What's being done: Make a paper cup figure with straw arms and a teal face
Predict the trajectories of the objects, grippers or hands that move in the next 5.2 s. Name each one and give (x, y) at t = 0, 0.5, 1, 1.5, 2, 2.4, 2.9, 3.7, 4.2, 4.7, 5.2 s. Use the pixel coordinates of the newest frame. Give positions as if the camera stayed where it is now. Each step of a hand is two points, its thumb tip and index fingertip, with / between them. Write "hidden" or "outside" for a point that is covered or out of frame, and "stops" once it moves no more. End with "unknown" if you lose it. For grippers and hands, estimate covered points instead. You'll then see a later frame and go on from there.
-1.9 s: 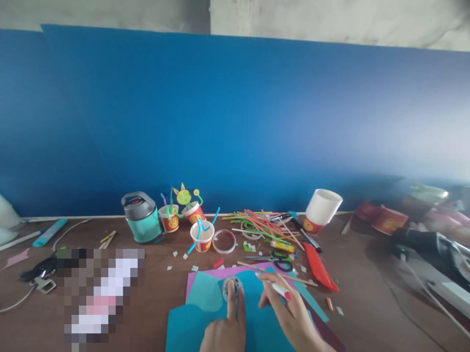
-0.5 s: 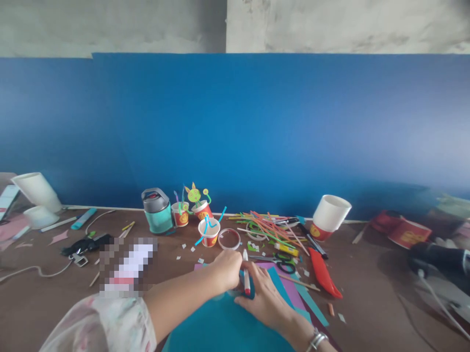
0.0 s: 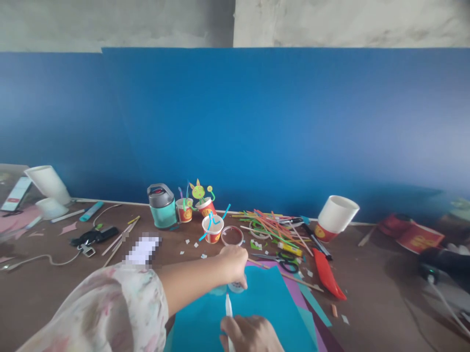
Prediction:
white marker with red end: (229, 321) (221, 310) (221, 308) (229, 316) (251, 313) (259, 302) (266, 293) (271, 279) (271, 281) (275, 263) (274, 271)
small clear tape roll: (236, 286) (237, 285) (236, 285) (237, 285) (236, 286) (236, 286) (236, 285) (237, 284) (223, 261) (247, 286) (244, 286)
left hand: (244, 293)/(240, 267) (244, 292)/(241, 267) (245, 292)/(241, 267) (246, 294)/(240, 268) (246, 293)/(239, 268) (246, 293)/(239, 268) (242, 290)/(241, 269) (240, 286)/(238, 270) (226, 268)/(224, 260) (243, 298)/(245, 275) (239, 301)/(243, 275)
right hand: (224, 323)/(225, 333) (219, 312)/(219, 312) (219, 310)/(218, 307) (228, 318)/(225, 320) (246, 313)/(241, 322) (253, 299)/(251, 313) (260, 288)/(260, 306) (265, 272)/(266, 286) (272, 274)/(267, 287) (282, 258)/(268, 251) (276, 266)/(270, 273)

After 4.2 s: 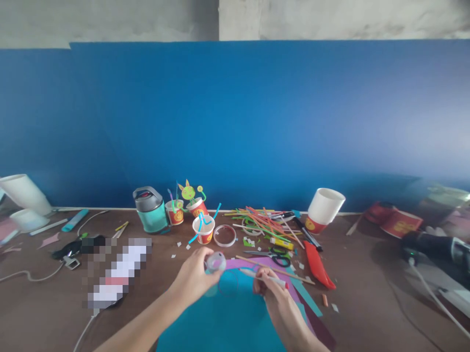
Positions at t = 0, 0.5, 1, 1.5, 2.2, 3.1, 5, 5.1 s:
white marker with red end: (263, 278) (266, 259) (266, 267) (267, 268) (266, 269) (260, 278) hidden (238, 259)
small clear tape roll: (215, 262) (240, 284) (238, 285) (237, 279) stops
left hand: (219, 269)/(217, 260) (238, 297)/(239, 273) (234, 300)/(237, 273) (233, 289)/(234, 266) (234, 293)/(237, 269) (237, 291)/(237, 270) stops
right hand: (263, 272)/(259, 284) (273, 254)/(260, 248) (268, 262)/(262, 269) (268, 262)/(261, 269) (267, 261)/(261, 268) (252, 273)/(249, 281) unknown

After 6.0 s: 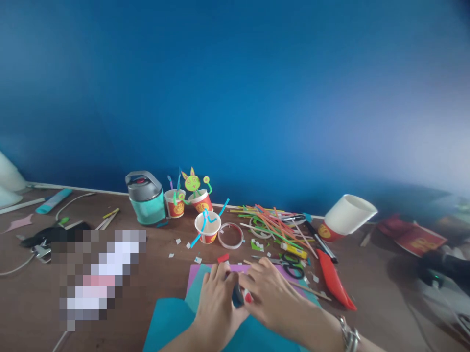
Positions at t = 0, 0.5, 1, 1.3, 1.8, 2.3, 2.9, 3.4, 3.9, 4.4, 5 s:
white marker with red end: (246, 294) (262, 295) (278, 277) (283, 277) (284, 278) (284, 278) (284, 279) (285, 300) (278, 319) (275, 322) hidden
small clear tape roll: (239, 292) (243, 288) (247, 290) (253, 312) (247, 309) stops
left hand: (238, 298)/(240, 285) (243, 299)/(243, 277) (249, 306)/(247, 281) (254, 330)/(251, 301) (241, 317)/(244, 298) (247, 319)/(243, 296) (250, 323)/(243, 299) (250, 318)/(244, 296) (250, 315)/(244, 299) (249, 313)/(244, 298) (252, 318)/(244, 298)
right hand: (248, 293)/(239, 290) (256, 296)/(248, 299) (280, 269)/(271, 274) (284, 269)/(276, 277) (284, 271)/(276, 280) (283, 270)/(276, 278) (282, 270)/(275, 277) (276, 292)/(272, 306) (267, 311)/(262, 316) (266, 312)/(259, 317) unknown

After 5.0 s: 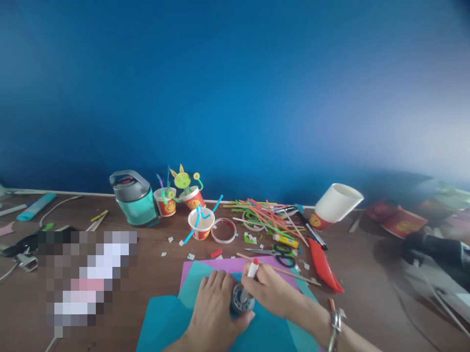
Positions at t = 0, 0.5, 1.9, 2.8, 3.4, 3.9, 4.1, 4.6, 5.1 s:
white marker with red end: hidden hidden (278, 274) (282, 266) (276, 269) (273, 271) (283, 271) (274, 278) (269, 279)
small clear tape roll: (242, 298) (235, 304) (240, 287) (251, 314) (259, 334) (259, 337) (254, 332) (256, 334) (258, 338)
short bent blue straw piece: (254, 270) (254, 270) (254, 270) (254, 270) (247, 258) (257, 251) stops
long thin wooden stick: (283, 271) (283, 271) (283, 271) (283, 271) (283, 271) (274, 251) (287, 260) stops
left hand: (244, 309)/(236, 291) (242, 304)/(239, 288) (241, 292)/(236, 284) unknown

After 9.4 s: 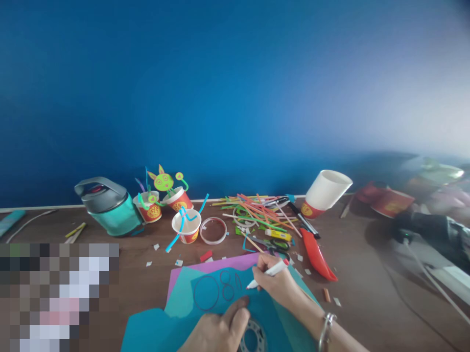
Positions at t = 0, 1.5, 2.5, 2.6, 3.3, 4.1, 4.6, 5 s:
left hand: (237, 334)/(244, 318) (231, 332)/(244, 320) (239, 343)/(244, 319) (240, 344)/(244, 318) (237, 340)/(244, 320) (232, 332)/(245, 318) (240, 339)/(245, 319) (240, 338)/(246, 320)
right hand: (253, 269)/(261, 277) (250, 259)/(258, 271) (256, 265)/(263, 272) (256, 266)/(264, 273) (249, 269)/(258, 278) (249, 273)/(258, 280) (246, 268)/(256, 277) (247, 266)/(255, 275)

